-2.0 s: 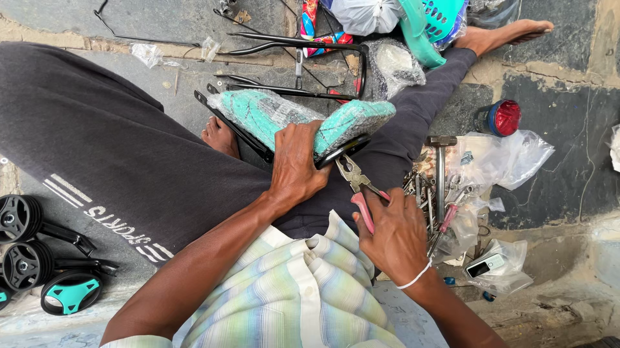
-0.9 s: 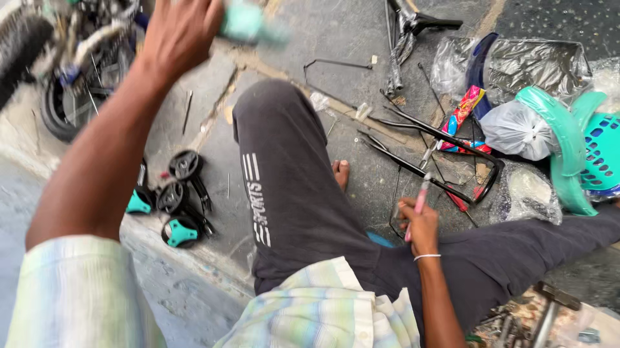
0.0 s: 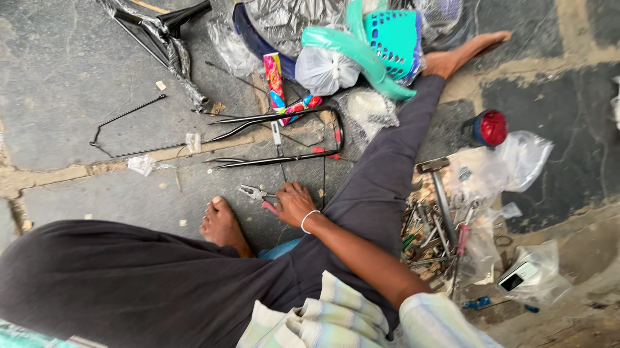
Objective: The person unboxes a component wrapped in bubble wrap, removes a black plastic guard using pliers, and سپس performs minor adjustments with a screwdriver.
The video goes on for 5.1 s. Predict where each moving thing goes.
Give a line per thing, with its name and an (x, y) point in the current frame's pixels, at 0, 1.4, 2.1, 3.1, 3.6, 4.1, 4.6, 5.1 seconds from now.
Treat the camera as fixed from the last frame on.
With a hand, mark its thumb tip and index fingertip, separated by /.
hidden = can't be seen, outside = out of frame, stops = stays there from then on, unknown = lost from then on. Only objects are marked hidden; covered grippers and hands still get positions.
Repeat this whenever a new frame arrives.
teal padded seat in plastic wrap with black frame: (29, 338) hidden outside stops
purple and black seat in bubble wrap: (441, 16) outside (220, 206) (232, 227) (231, 224) (234, 225) (232, 227) (234, 219)
left hand: (146, 264)/(138, 247) (234, 148)/(211, 127) (152, 264)/(137, 212) (165, 241)/(142, 190) (192, 251)/(148, 198) (190, 233)/(152, 198) (196, 234)/(156, 207) (192, 229)/(187, 217)
right hand: (278, 206)/(279, 198) outside (319, 225)/(303, 198) (233, 241)/(223, 236) (198, 249)/(178, 239) (189, 220)/(188, 210) (188, 223)/(189, 204) (190, 219)/(194, 201)

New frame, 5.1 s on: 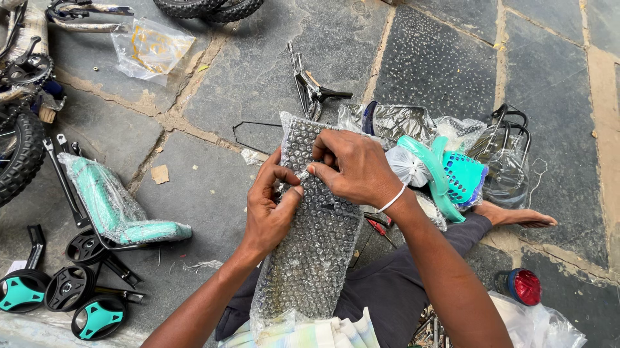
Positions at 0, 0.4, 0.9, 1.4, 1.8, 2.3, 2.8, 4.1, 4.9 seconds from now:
left hand: (297, 188)/(300, 179) (301, 190)/(299, 180) (297, 192)/(302, 171) (294, 197)/(296, 160) (294, 195)/(295, 160) (293, 193)/(297, 159) (309, 168)/(301, 165) (324, 183)/(298, 166) (322, 189)/(297, 162)
right hand: (313, 167)/(323, 158) (312, 167)/(320, 158) (312, 166)/(319, 158) (302, 182)/(303, 169) (302, 183)/(304, 170) (315, 172)/(309, 162) (341, 183)/(346, 169) (341, 169)/(348, 162) (342, 186)/(341, 178)

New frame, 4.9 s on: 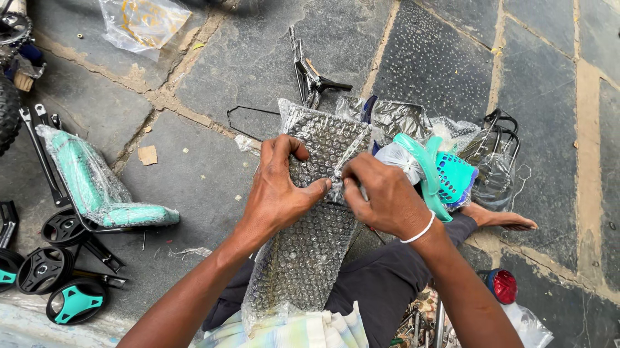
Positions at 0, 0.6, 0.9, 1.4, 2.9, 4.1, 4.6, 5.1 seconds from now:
left hand: (327, 185)/(303, 155) (314, 182)/(335, 169) (313, 183)/(329, 180) (314, 184)/(328, 177) (325, 193)/(335, 156) (315, 186)/(333, 178) (313, 189)/(324, 188) (312, 192)/(332, 170)
right hand: (348, 183)/(347, 175) (348, 176)/(353, 171) (346, 176)/(355, 172) (348, 178)/(354, 175) (348, 183)/(346, 169) (359, 192)/(345, 174) (357, 198)/(345, 179) (340, 189)/(342, 177)

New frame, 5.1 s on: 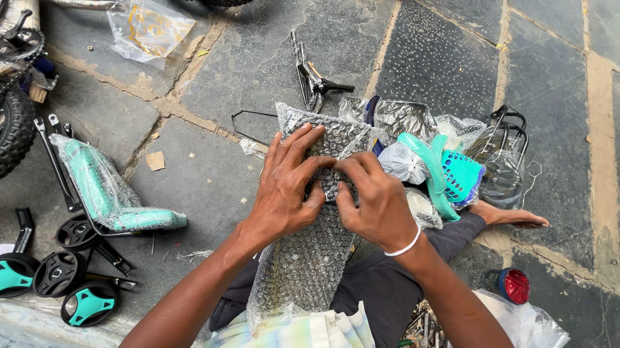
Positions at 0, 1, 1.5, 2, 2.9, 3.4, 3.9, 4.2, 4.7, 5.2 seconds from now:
purple and black seat in bubble wrap: (312, 207) (310, 201) (313, 197) (310, 197) (312, 199) (313, 201) (313, 201) (313, 199) (313, 199) (308, 195)
small silver bolt: hidden hidden hidden hidden (295, 256) (295, 259) hidden hidden hidden (363, 283)
left hand: (313, 188)/(332, 165) (297, 213)/(276, 168) (282, 265)/(291, 239) (285, 264)/(289, 240) (286, 266)/(289, 245) (275, 272)/(287, 261) (275, 271)/(290, 244) (275, 272)/(290, 244) (274, 272)/(289, 243) (290, 261)/(284, 235)
right hand: (340, 184)/(342, 172) (355, 204)/(354, 197) (298, 263)/(303, 251) (300, 251)/(305, 248) (306, 253)/(314, 249) (303, 255)/(313, 251) (292, 266)/(303, 265) (290, 264)/(301, 264) (292, 265)/(299, 256) (338, 271)/(344, 269)

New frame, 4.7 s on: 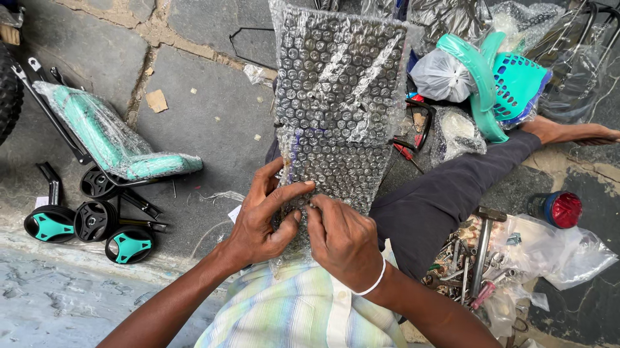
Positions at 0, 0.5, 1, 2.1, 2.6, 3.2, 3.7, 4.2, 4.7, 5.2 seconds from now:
purple and black seat in bubble wrap: (333, 130) (327, 126) (317, 126) (320, 126) (321, 128) (316, 129) (315, 133) (321, 131) (322, 130) (323, 142)
left hand: (291, 214)/(306, 184) (308, 206)/(299, 177) (334, 205)/(294, 171) (330, 207)/(297, 174) (325, 212)/(300, 174) (321, 215)/(295, 176) (326, 212)/(301, 175) (326, 212)/(300, 177) (329, 218)/(302, 177) (278, 97)/(227, 59)
right hand: (310, 210)/(317, 200) (363, 214)/(370, 210) (347, 196)/(351, 193) (345, 200)/(353, 201) (339, 201)/(350, 199) (338, 208)/(348, 198) (339, 204)/(349, 196) (340, 203)/(352, 207) (342, 209)/(350, 200) (341, 207)/(355, 214)

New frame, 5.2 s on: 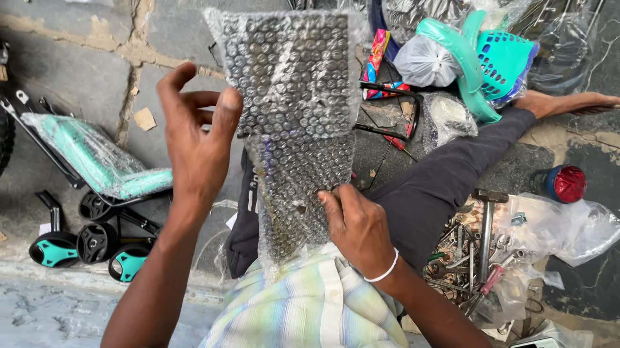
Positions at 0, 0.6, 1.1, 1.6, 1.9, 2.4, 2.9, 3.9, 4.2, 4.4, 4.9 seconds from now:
purple and black seat in bubble wrap: (295, 133) (301, 83) (282, 50) (268, 25) (271, 4) (377, 54) (379, 60) (369, 98) (373, 120) (379, 131) (376, 132)
black U-shaped metal carrier frame: (386, 110) (386, 110) (352, 114) (370, 119) (422, 75) (395, 74) (393, 80) (397, 113) (400, 141) (404, 154) (403, 154)
small silver bolt: hidden (438, 137) hidden hidden hidden hidden hidden (408, 206) (413, 188) (411, 167) (410, 167)
left hand: (232, 95)/(183, 65) outside unknown
right hand: (321, 196)/(336, 201) (445, 122)/(432, 130) (380, 151)/(373, 157) (398, 134)/(391, 139) (429, 128)/(433, 135) (426, 109)/(426, 115) (417, 116)/(416, 128) (415, 185)/(402, 184) (423, 184)/(417, 171) (421, 171)/(419, 164) (415, 169)/(416, 167)

